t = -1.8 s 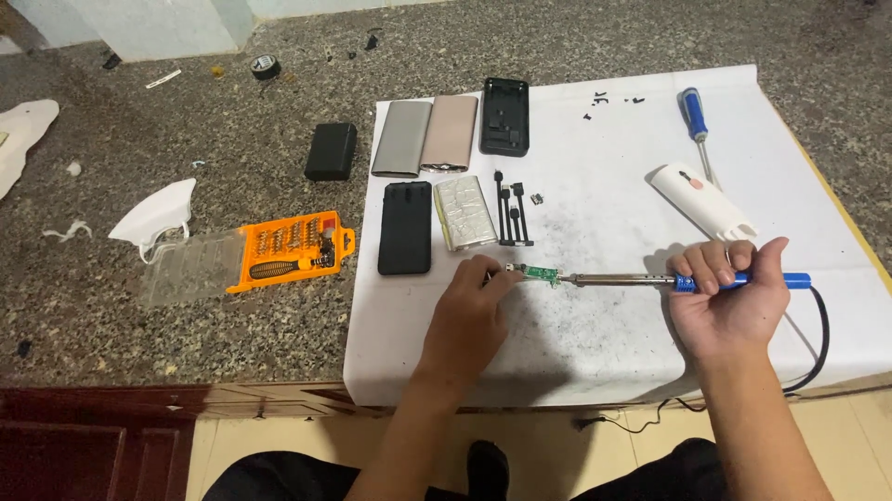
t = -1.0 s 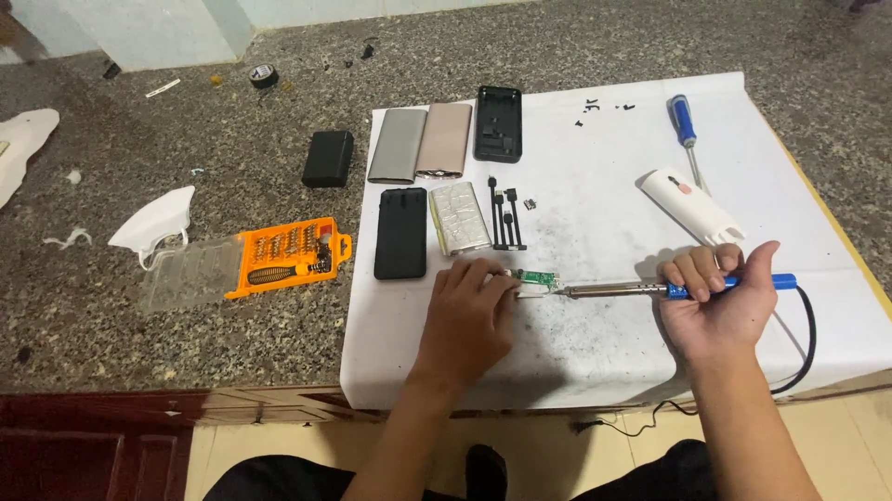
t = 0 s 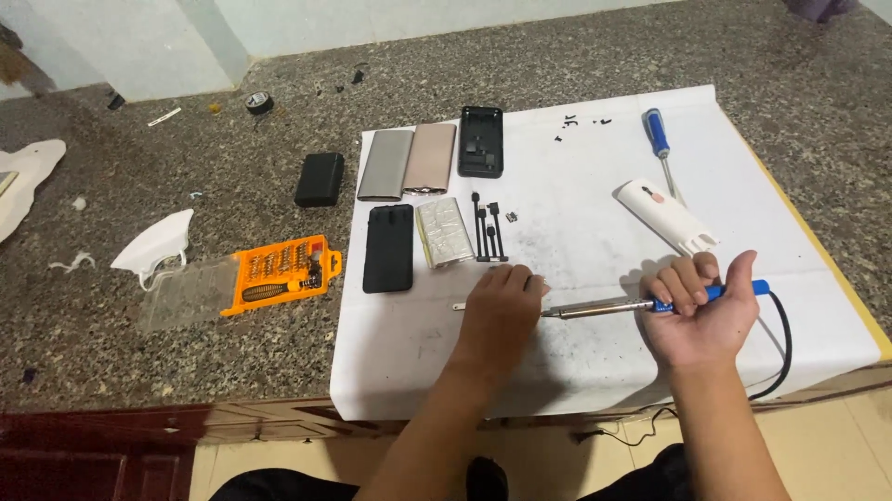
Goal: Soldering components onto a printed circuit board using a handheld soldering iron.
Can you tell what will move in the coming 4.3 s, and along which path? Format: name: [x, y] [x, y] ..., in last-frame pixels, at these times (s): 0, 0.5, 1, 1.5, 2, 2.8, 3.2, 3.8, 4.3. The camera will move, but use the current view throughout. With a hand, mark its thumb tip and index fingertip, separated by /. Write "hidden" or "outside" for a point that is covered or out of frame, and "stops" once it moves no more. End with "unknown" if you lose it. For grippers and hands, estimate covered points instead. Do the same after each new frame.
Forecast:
blue-handled soldering iron: [658, 303] [656, 304] [657, 303] [654, 300] [651, 299] [649, 295] [652, 293] [631, 237] [625, 241]
metal tweezers: [461, 306] [461, 306] [461, 306] [492, 310] [498, 312] [502, 273] [492, 262] [494, 261] [501, 262]
left hand: [542, 287]/[531, 292] [538, 285]/[532, 291] [544, 295]/[535, 286] [485, 315]/[478, 307] [497, 315]/[487, 307] [519, 273]/[510, 269] [501, 261]/[508, 258] [496, 258]/[497, 254] [498, 266]/[513, 268]
right hand: [751, 249]/[711, 279] [750, 248]/[711, 279] [752, 248]/[711, 278] [752, 247]/[710, 279] [744, 242]/[704, 275] [740, 237]/[700, 272] [745, 238]/[705, 270] [689, 151]/[670, 208] [677, 153]/[661, 213]

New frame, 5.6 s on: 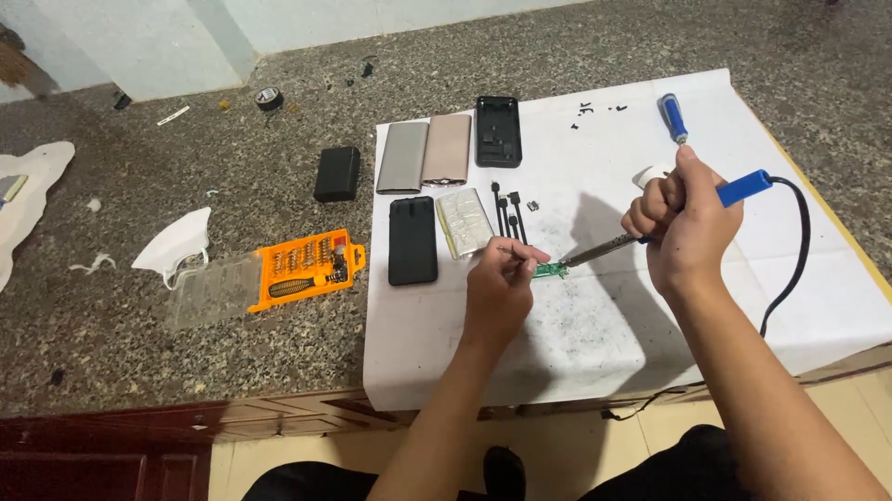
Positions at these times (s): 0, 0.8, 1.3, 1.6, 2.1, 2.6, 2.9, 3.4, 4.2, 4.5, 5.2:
blue-handled soldering iron: [655, 231] [650, 227] [653, 230] [658, 230] [653, 229] [656, 231] [656, 236] [666, 247] [663, 256] stops
right hand: [677, 151]/[696, 209] [683, 143]/[685, 202] [693, 148]/[687, 203] [703, 151]/[695, 203] [696, 149]/[696, 205] [693, 157]/[700, 210] [697, 160]/[699, 213] [720, 178]/[713, 224] [724, 197]/[714, 241] stops

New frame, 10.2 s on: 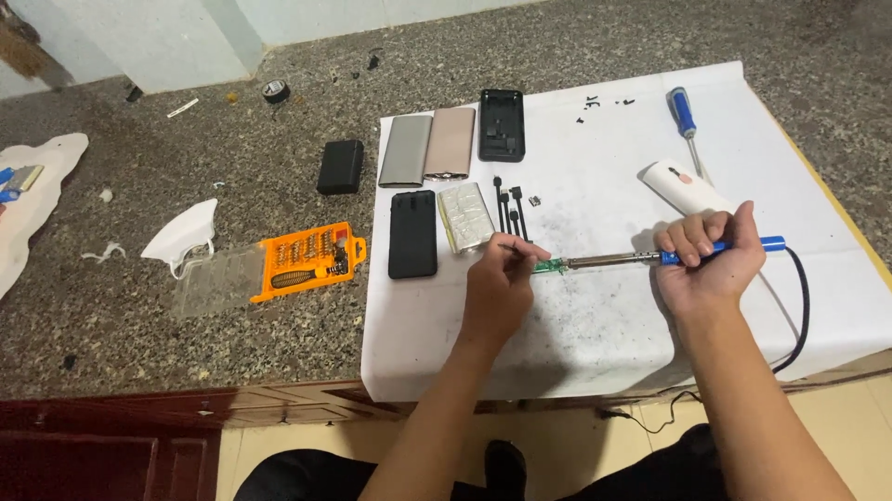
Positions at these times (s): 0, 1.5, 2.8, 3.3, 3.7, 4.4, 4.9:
right hand: [738, 201]/[717, 240] [717, 203]/[717, 242] stops

